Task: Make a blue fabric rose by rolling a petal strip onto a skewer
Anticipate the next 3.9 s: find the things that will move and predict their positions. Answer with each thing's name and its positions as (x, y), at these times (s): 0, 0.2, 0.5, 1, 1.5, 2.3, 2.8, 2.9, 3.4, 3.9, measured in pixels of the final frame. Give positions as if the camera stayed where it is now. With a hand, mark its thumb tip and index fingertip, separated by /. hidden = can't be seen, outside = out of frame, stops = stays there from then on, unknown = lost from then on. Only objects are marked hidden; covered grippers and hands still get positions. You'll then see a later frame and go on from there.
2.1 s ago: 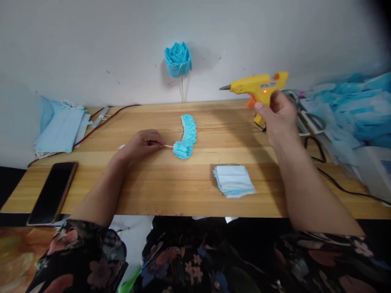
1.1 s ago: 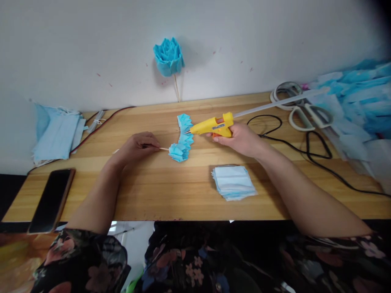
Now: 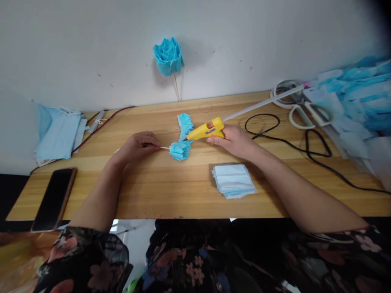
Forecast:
yellow hot glue gun: (208, 130) (208, 130) (207, 132) (214, 126) (210, 126) (209, 127) (211, 128) (211, 128) (220, 122) (222, 114)
right hand: (204, 139)/(210, 139) (204, 139)/(209, 139) (204, 141)/(207, 137) (209, 135)/(212, 135) (206, 135)/(213, 138) (205, 136)/(214, 138) (206, 136)/(213, 135) (207, 136)/(213, 135) (215, 131)/(218, 134) (215, 121)/(216, 127)

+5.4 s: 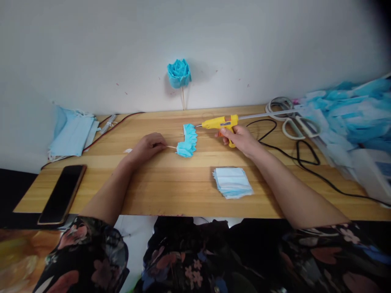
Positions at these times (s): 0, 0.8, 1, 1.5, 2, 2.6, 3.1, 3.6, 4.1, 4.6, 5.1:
yellow hot glue gun: (222, 123) (214, 119) (214, 119) (213, 119) (212, 124) (208, 133) (207, 132) (206, 133) (222, 117) (227, 110) (216, 117)
right hand: (216, 127)/(218, 134) (211, 123)/(209, 132) (211, 123)/(212, 133) (210, 124)/(211, 132) (208, 130)/(207, 135) (205, 138)/(210, 146) (204, 139)/(212, 146) (203, 140)/(212, 145) (216, 131)/(215, 132) (223, 115)/(218, 119) (212, 130)/(211, 127)

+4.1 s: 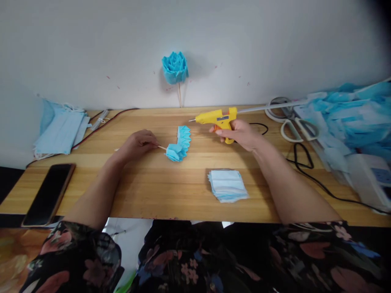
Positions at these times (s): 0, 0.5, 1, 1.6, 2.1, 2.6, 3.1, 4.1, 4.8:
yellow hot glue gun: (219, 117) (225, 109) (213, 117) (206, 129) (204, 130) (205, 130) (215, 124) stops
right hand: (212, 132)/(212, 132) (221, 115)/(215, 119) (208, 131)/(207, 127) (203, 138)/(207, 144) (203, 140)/(207, 146) (203, 140)/(210, 145) (213, 135)/(212, 140) (212, 131)/(209, 139) (214, 128)/(210, 137)

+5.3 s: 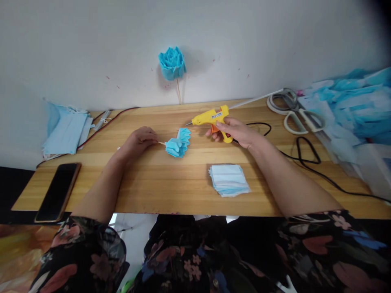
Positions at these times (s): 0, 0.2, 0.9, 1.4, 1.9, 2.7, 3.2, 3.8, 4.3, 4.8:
yellow hot glue gun: (214, 116) (214, 116) (202, 128) (199, 131) (199, 132) (199, 132) (210, 115) (208, 124) (205, 127) (210, 120)
right hand: (213, 123)/(209, 132) (212, 123)/(209, 133) (199, 140)/(200, 142) (198, 142)/(204, 146) (197, 143)/(204, 145) (198, 143)/(204, 145) (203, 123)/(206, 130) (203, 135)/(206, 138) (201, 137)/(205, 143) (204, 131)/(205, 133)

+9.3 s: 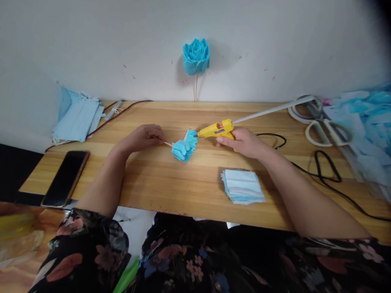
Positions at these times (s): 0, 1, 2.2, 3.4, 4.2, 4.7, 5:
yellow hot glue gun: (219, 129) (213, 126) (216, 126) (219, 128) (270, 104) (259, 110) (253, 116)
right hand: (215, 139)/(219, 145) (209, 135)/(213, 144) (212, 134)/(219, 144) (216, 138)/(223, 141) (267, 100)/(262, 116) (256, 113)/(259, 123) (265, 112)/(261, 124)

